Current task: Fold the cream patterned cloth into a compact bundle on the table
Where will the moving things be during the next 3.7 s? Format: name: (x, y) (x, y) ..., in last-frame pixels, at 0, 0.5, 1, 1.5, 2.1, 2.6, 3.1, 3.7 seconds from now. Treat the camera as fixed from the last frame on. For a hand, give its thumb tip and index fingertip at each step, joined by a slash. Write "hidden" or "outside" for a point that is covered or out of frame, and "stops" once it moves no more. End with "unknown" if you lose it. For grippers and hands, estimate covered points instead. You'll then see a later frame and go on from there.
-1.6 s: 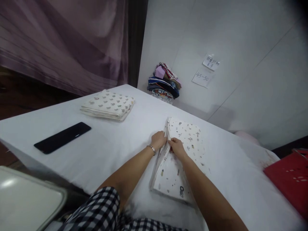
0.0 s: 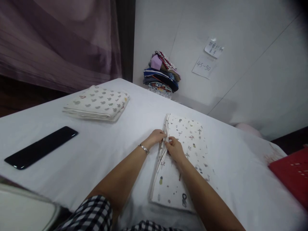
right hand: (166, 142)/(166, 140) (167, 141)/(169, 142) (165, 140)/(167, 143) (167, 136)/(167, 139) (166, 137)/(166, 140) (167, 135)/(167, 138) (165, 137)/(165, 139) (205, 135)/(204, 137)

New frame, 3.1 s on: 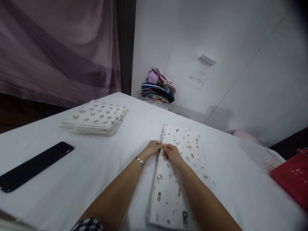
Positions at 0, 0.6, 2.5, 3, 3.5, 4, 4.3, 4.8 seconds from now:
left hand: (166, 144)/(162, 149) (162, 145)/(161, 149) (163, 147)/(162, 150) (162, 147)/(162, 149) (161, 147)/(161, 145) (161, 147)/(162, 142) stops
right hand: (163, 148)/(163, 150) (203, 144)/(203, 147) (165, 123)/(166, 127) (164, 125)/(165, 127) (167, 128)/(165, 127) (167, 133)/(164, 133) stops

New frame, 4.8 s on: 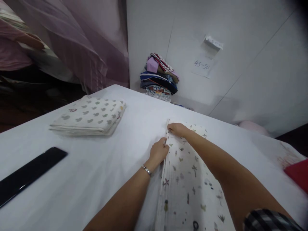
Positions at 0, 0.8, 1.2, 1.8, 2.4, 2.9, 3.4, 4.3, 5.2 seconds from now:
cream cloth with palm tree and animal print: (190, 167) (190, 167) (189, 166) (189, 166) (189, 166) (188, 164) (190, 165) (195, 168) (197, 173)
left hand: (166, 146)/(166, 139) (166, 146)/(167, 140) (168, 146)/(168, 140) (167, 148)/(167, 140) (167, 146)/(167, 139) (167, 146)/(167, 139) (168, 146)/(167, 139) (171, 167)/(168, 149) (163, 187)/(165, 179)
right hand: (171, 131)/(169, 131) (169, 129)/(168, 131) (168, 128)/(168, 128) (168, 126)/(166, 121) (172, 130)/(173, 124) (189, 130)/(193, 125) (195, 141)/(199, 135) (204, 190)/(206, 173) (168, 180)/(169, 182)

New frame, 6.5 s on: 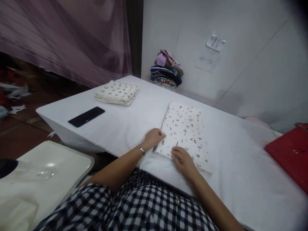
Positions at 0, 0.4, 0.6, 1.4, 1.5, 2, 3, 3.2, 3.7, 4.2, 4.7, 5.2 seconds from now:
cream cloth with palm tree and animal print: (184, 131) (183, 132) (183, 132) (183, 132) (184, 131) (185, 130) (183, 130) (184, 129) (184, 130) (184, 130) (184, 130) (182, 143)
left hand: (165, 136)/(161, 138) (160, 135)/(159, 138) (165, 132)/(161, 134) (162, 134)/(160, 134) (162, 136)/(160, 135) (162, 146)/(159, 138) (153, 151)/(162, 153) (156, 151)/(164, 152) (155, 150)/(166, 147) (156, 151)/(165, 153) (159, 149)/(163, 152) (149, 161)/(156, 163)
right hand: (174, 156)/(170, 153) (174, 159)/(170, 155) (179, 160)/(175, 155) (205, 170)/(202, 164) (209, 169)/(206, 163) (212, 165)/(214, 159) (214, 174)/(207, 164) (214, 172)/(206, 164) (210, 169)/(204, 160) (211, 169)/(204, 160) (209, 170)/(203, 161) (217, 196)/(208, 183)

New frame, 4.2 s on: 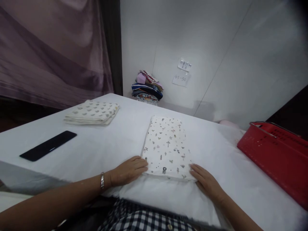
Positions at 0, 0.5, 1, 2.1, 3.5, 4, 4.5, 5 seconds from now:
cream cloth with palm tree and animal print: (167, 143) (166, 143) (164, 157) (166, 139) (162, 161) stops
left hand: (140, 171)/(150, 172) (142, 169)/(148, 171) (128, 186)/(137, 187) unknown
right hand: (197, 179)/(190, 171) (196, 180)/(189, 172) (205, 207)/(194, 195) (181, 127)/(184, 127) (194, 216)/(186, 206) (187, 141)/(189, 139) (180, 128)/(181, 131) (181, 125)/(181, 125)

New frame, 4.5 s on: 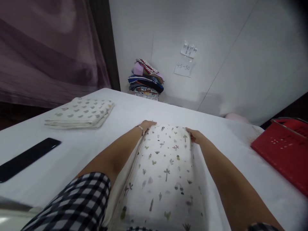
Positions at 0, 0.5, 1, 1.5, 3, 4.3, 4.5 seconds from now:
cream cloth with palm tree and animal print: (164, 170) (165, 170) (167, 166) (184, 75) (166, 141) (162, 141) (161, 140)
left hand: (156, 124)/(154, 125) (156, 118)/(154, 119) (153, 94)/(152, 96) (164, 8)/(166, 20) unknown
right hand: (185, 129)/(186, 132) (186, 125)/(186, 125) (205, 105)/(204, 104) (241, 37)/(238, 27) (184, 128)/(184, 127) (170, 141)/(172, 133) (168, 143)/(170, 136)

